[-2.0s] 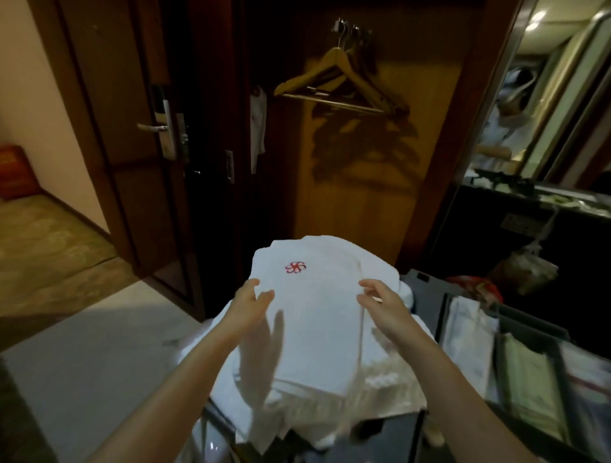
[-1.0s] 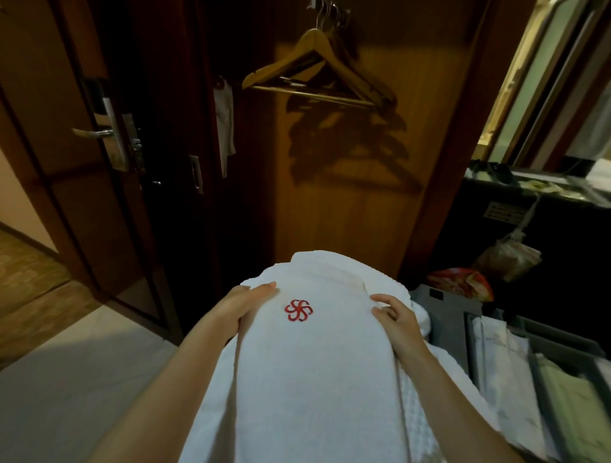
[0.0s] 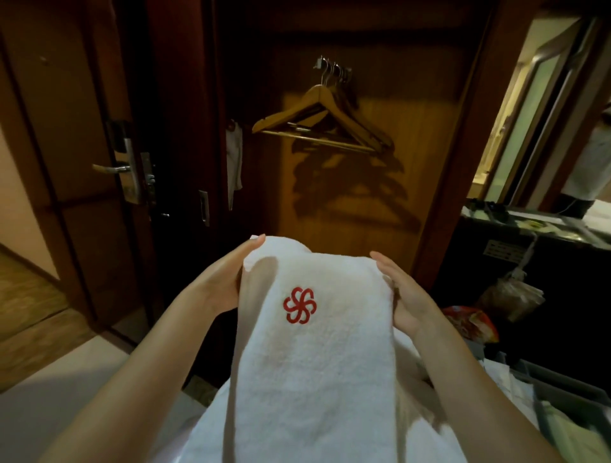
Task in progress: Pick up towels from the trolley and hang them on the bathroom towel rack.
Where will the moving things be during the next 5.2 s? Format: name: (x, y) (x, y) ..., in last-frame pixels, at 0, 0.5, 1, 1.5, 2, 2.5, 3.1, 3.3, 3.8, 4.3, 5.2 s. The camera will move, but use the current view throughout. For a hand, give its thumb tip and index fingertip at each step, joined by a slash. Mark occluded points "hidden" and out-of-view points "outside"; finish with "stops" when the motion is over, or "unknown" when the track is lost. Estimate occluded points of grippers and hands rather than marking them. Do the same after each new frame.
white hand towel with red flower logo: (313, 368) (326, 364) outside hidden hidden hidden hidden hidden hidden hidden hidden
left hand: (267, 236)/(284, 250) (249, 204)/(265, 222) unknown
right hand: (374, 261)/(368, 252) (381, 230)/(373, 209) (396, 253)/(363, 233) unknown

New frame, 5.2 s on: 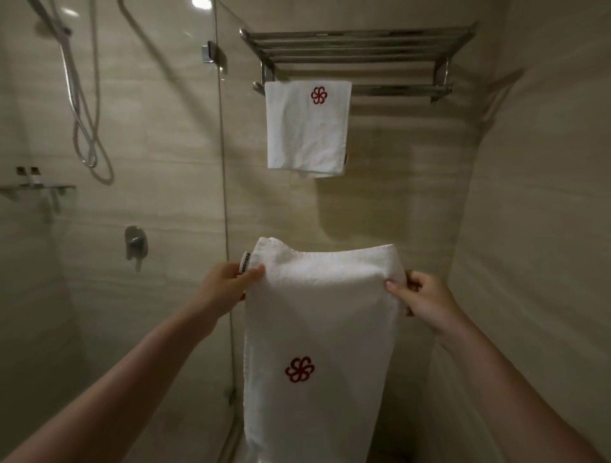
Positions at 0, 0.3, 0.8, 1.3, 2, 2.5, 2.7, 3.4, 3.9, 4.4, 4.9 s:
white hand towel with red flower logo: (320, 363) (320, 270) (362, 178) (389, 137) (392, 140) (393, 139) (395, 138) (388, 135) (396, 141) (392, 141) (380, 129)
left hand: (263, 266)/(268, 273) (284, 204)/(278, 212) (332, 114)/(334, 122) (360, 62)/(360, 73) (383, 78)/(374, 83) (383, 73)/(375, 81) (384, 71)/(371, 80) (383, 72)/(374, 79) (397, 80)/(387, 85) (394, 82)/(388, 77) (380, 139)/(376, 139)
right hand: (385, 281)/(386, 281) (380, 217)/(382, 218) (404, 128)/(406, 122) (416, 78)/(424, 67) (409, 75)/(412, 79) (405, 80)/(409, 81) (405, 87)/(404, 95) (409, 92)/(415, 84) (411, 73)/(419, 93) (412, 78)/(418, 77) (411, 127)/(417, 125)

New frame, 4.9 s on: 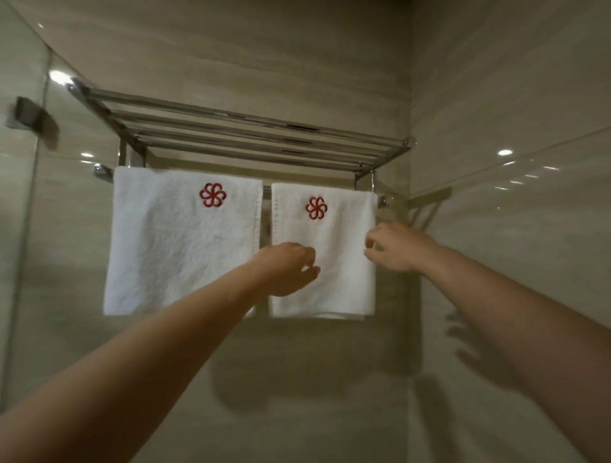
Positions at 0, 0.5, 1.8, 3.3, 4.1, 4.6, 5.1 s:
left hand: (321, 266)/(312, 264) (484, 443)/(452, 424) unknown
right hand: (363, 248)/(366, 244) outside/(546, 458) unknown

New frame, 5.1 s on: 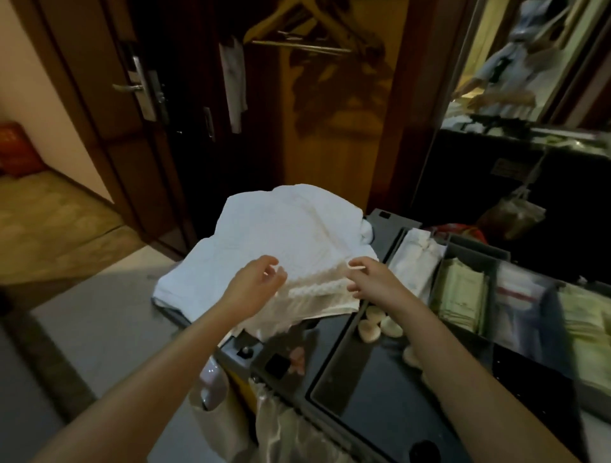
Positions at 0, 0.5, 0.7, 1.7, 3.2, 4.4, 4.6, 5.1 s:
white waffle-textured towel: (286, 253) (281, 246) (286, 243) (279, 260) (232, 136) (229, 167) (201, 199) (8, 431)
left hand: (286, 268)/(279, 261) (318, 273)/(320, 245) (325, 272)/(330, 258) (236, 216)/(224, 216) (212, 87)/(225, 98) (151, 163)/(181, 161) (113, 197)/(145, 191) outside
right hand: (345, 267)/(344, 262) (332, 252)/(336, 244) (345, 253)/(343, 244) (281, 227)/(290, 213) (244, 152)/(229, 187) (262, 131)/(260, 135) (253, 153)/(243, 159) (75, 355)/(67, 359)

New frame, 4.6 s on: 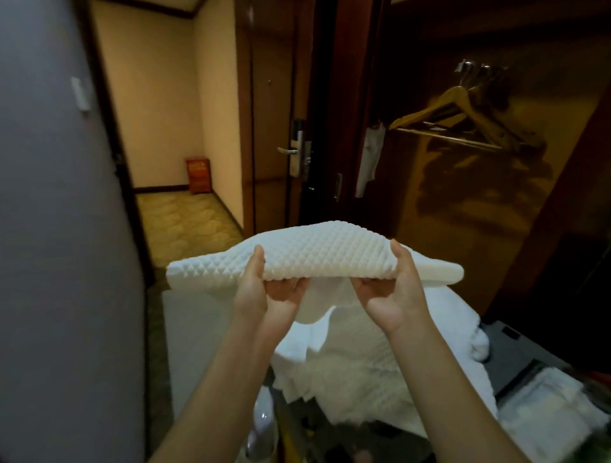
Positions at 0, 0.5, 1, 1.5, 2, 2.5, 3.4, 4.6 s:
white waffle-textured towel: (320, 260) (96, 452) hidden hidden hidden outside outside outside
left hand: (263, 246)/(283, 246) outside unknown
right hand: (382, 239)/(370, 241) (200, 367)/(192, 366) outside unknown

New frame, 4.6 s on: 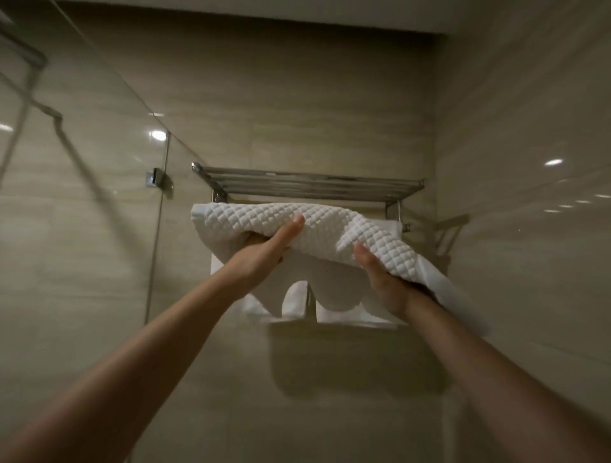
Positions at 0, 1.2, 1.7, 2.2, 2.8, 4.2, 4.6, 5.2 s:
white waffle-textured towel: (329, 243) (349, 122) (330, 139) (317, 152) (315, 157) (319, 164) (322, 164) (324, 164)
left hand: (307, 214)/(300, 218) (328, 134)/(312, 121) unknown
right hand: (354, 244)/(356, 223) (343, 122)/(355, 111) (326, 146)/(338, 127) (312, 158)/(318, 157) (315, 162)/(317, 163) (332, 209)/(332, 193) (339, 202)/(347, 190) (313, 211)/(306, 194)

